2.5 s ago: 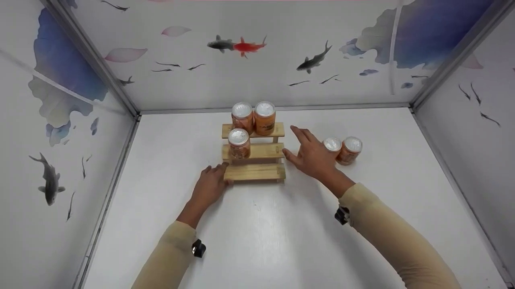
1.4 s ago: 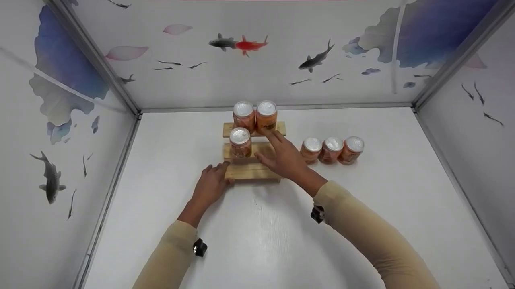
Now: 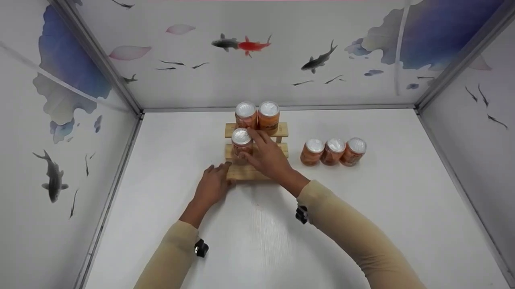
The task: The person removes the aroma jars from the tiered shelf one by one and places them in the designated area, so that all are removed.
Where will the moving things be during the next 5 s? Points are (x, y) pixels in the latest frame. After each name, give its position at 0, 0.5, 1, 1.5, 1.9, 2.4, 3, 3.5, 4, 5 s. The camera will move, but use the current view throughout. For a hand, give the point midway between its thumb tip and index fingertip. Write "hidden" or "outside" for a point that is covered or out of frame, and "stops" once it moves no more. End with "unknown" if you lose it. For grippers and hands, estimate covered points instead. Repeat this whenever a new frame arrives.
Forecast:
orange aroma jar with silver lid: (242, 143) (242, 143) (242, 143) (242, 143) (244, 143) (250, 142) (264, 143) (276, 145) (291, 149) (308, 160)
right hand: (248, 143) (245, 142) (244, 143) (243, 143) (245, 142) (252, 142) (265, 143) (278, 145) (293, 149) (310, 161)

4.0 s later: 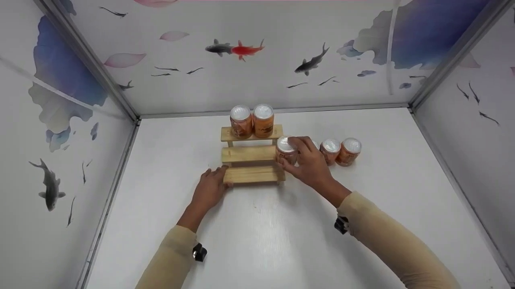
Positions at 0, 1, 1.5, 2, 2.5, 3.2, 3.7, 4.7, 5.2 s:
orange aroma jar with silver lid: (286, 151) (303, 162) (307, 167) (310, 169) (310, 170) (310, 169) (310, 169) (306, 173) (306, 173)
right hand: (288, 151) (306, 162) (309, 170) (312, 171) (313, 172) (313, 171) (312, 170) (310, 145) (297, 136)

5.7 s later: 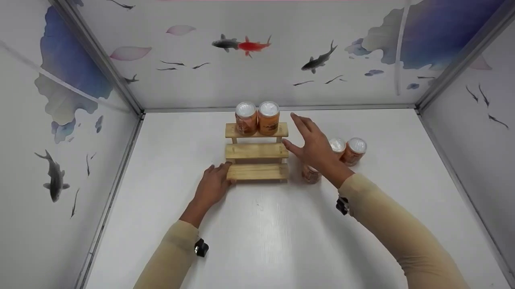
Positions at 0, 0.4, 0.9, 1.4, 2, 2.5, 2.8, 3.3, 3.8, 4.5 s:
orange aroma jar with silver lid: (269, 118) (269, 118) (269, 118) (269, 118) (269, 117) (269, 117) (268, 117) (268, 117) (271, 117) (280, 118)
right hand: (290, 128) (284, 125) (277, 122) (271, 119) (269, 118) (268, 117) (269, 117) (269, 118) (271, 117) (281, 119)

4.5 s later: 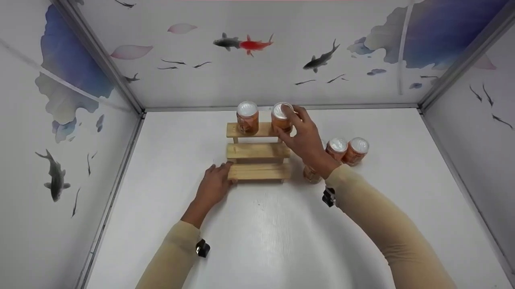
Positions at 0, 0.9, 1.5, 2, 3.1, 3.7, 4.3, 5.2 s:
orange aroma jar with silver lid: (282, 118) (300, 124) (315, 129) (331, 134) (344, 148) (345, 153) (343, 159) (339, 167)
right hand: (282, 119) (301, 125) (317, 129) (332, 134) (345, 147) (345, 153) (342, 159) (340, 167)

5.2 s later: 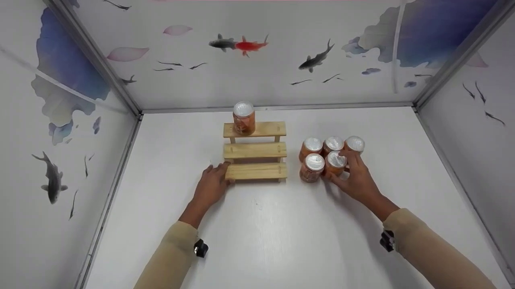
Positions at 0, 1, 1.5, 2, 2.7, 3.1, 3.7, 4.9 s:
right hand: (336, 165) (336, 168) (336, 168) (337, 160) (328, 143) (317, 138) (297, 132) (263, 126)

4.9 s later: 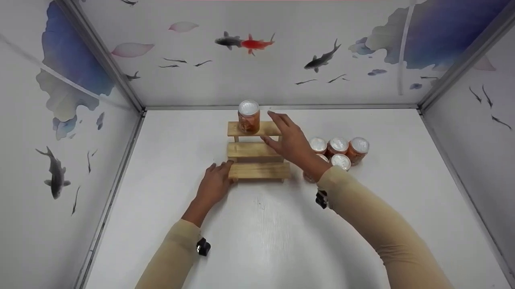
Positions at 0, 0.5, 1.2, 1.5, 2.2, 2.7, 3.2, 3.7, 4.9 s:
orange aroma jar with silver lid: (249, 116) (249, 116) (249, 116) (248, 116) (249, 117) (249, 117) (249, 116) (251, 116) (267, 115)
right hand: (268, 125) (260, 123) (255, 119) (254, 119) (251, 117) (249, 116) (249, 116) (251, 116) (267, 116)

